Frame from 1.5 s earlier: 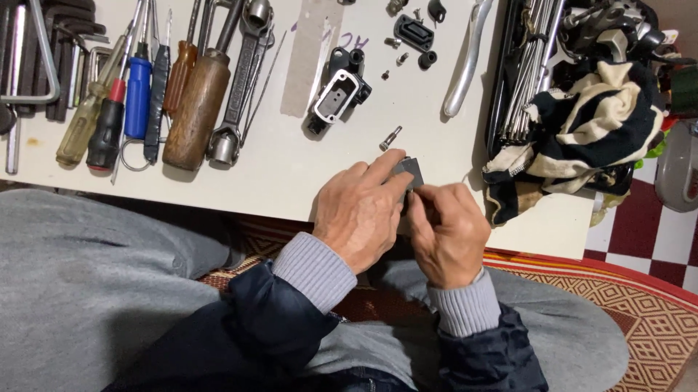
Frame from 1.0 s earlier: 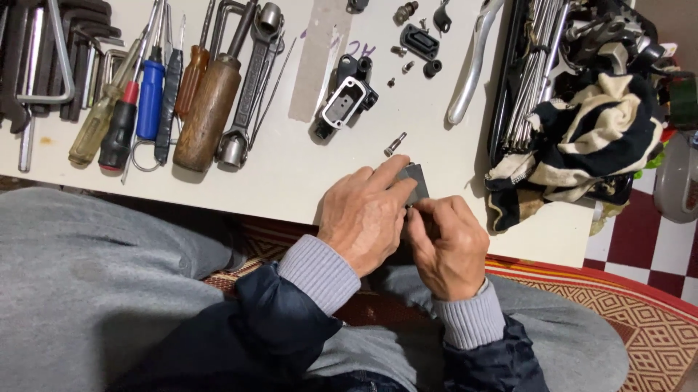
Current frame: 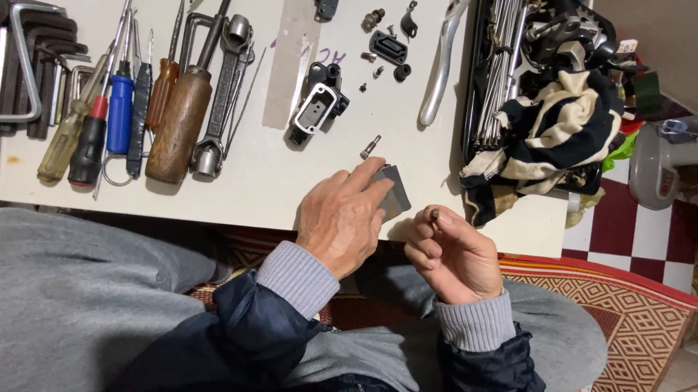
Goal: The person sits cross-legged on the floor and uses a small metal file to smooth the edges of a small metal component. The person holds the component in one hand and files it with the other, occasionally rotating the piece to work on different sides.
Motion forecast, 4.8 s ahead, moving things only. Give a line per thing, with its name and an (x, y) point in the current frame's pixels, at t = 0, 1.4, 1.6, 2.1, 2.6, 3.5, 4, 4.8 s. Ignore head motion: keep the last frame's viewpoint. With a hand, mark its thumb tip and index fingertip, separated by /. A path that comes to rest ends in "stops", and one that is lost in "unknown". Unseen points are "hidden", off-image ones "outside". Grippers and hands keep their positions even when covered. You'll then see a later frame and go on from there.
small cylindrical metal component: (434, 216) (390, 200) (391, 200) (391, 195) (391, 200) (415, 212) (434, 223) (386, 205)
right hand: (441, 217)/(428, 212) (391, 203)/(396, 199) (394, 204)/(398, 201) (392, 197)/(395, 196) (392, 204)/(396, 203) (422, 216)/(420, 211) (439, 223)/(427, 219) (389, 208)/(392, 203)

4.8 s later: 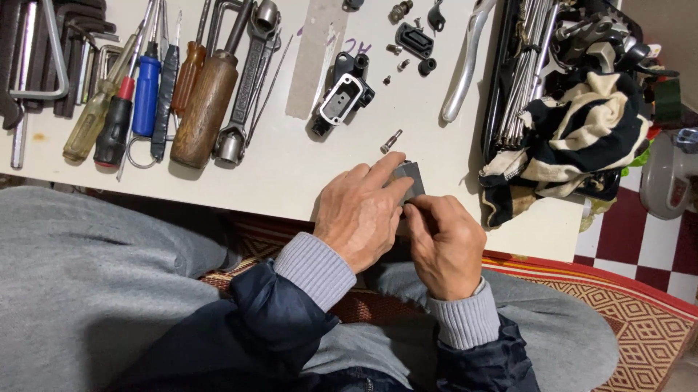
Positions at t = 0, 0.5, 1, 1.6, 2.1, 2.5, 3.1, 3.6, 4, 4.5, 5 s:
small cylindrical metal component: (406, 205) (408, 207) (409, 204) (409, 190) (409, 206) (408, 205) (442, 215) (454, 225) (417, 210) (405, 202) (408, 203)
right hand: (409, 207)/(411, 203) (408, 210)/(411, 208) (406, 207)/(413, 206) (406, 193)/(413, 193) (407, 209)/(413, 208) (406, 207)/(410, 205) (452, 214)/(442, 214) (463, 223)/(452, 224) (415, 213)/(418, 210) (409, 202)/(413, 203) (407, 207)/(413, 203)

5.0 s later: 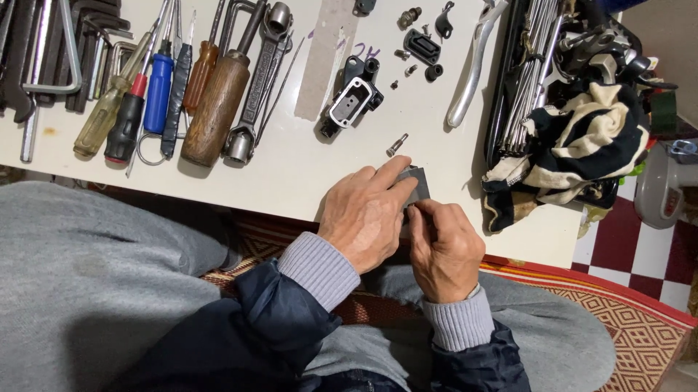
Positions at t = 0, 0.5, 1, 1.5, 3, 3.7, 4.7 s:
small cylindrical metal component: (411, 206) (410, 207) (413, 205) (408, 211) (414, 213) (464, 219) (418, 213)
right hand: (411, 209)/(416, 205) (412, 210)/(416, 204) (416, 209)/(418, 204) (408, 216)/(411, 209) (417, 217)/(419, 206) (475, 222)/(464, 216) (418, 216)/(425, 218)

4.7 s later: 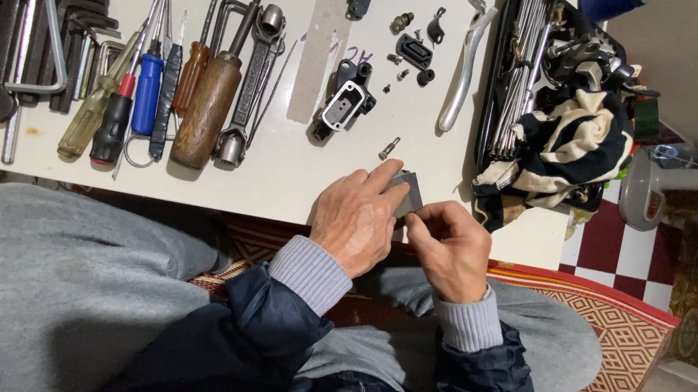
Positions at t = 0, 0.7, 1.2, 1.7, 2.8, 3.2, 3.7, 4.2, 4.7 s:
small cylindrical metal component: (410, 216) (403, 205) (403, 209) (402, 208) (404, 204) (440, 216) (445, 218) (444, 221) (442, 214)
right hand: (410, 218)/(416, 220) (404, 206)/(409, 211) (406, 211)/(408, 216) (400, 210)/(407, 213) (399, 207)/(408, 208) (448, 211)/(437, 215) (455, 216)/(445, 218) (456, 220)/(450, 209) (451, 216)/(445, 200)

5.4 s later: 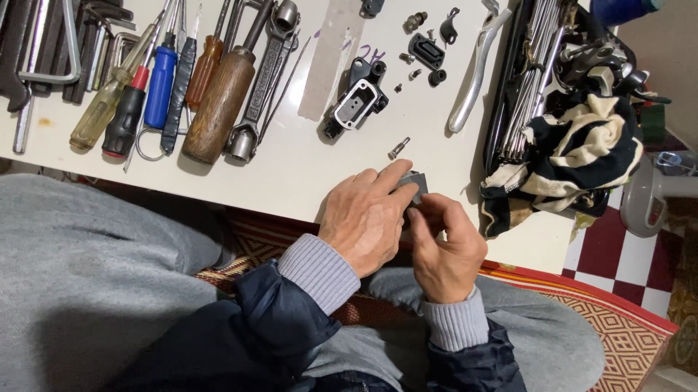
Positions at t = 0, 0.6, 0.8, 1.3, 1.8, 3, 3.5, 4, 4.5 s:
small cylindrical metal component: (413, 207) (416, 204) (417, 204) (416, 205) (416, 194) (442, 218) (456, 229) (416, 209) (413, 197)
right hand: (410, 209)/(421, 195) (417, 205)/(424, 195) (417, 208)/(426, 196) (416, 211)/(428, 198) (413, 206)/(423, 191) (455, 221)/(464, 206) (462, 227)/(456, 205) (417, 210)/(428, 201) (411, 201)/(416, 194)

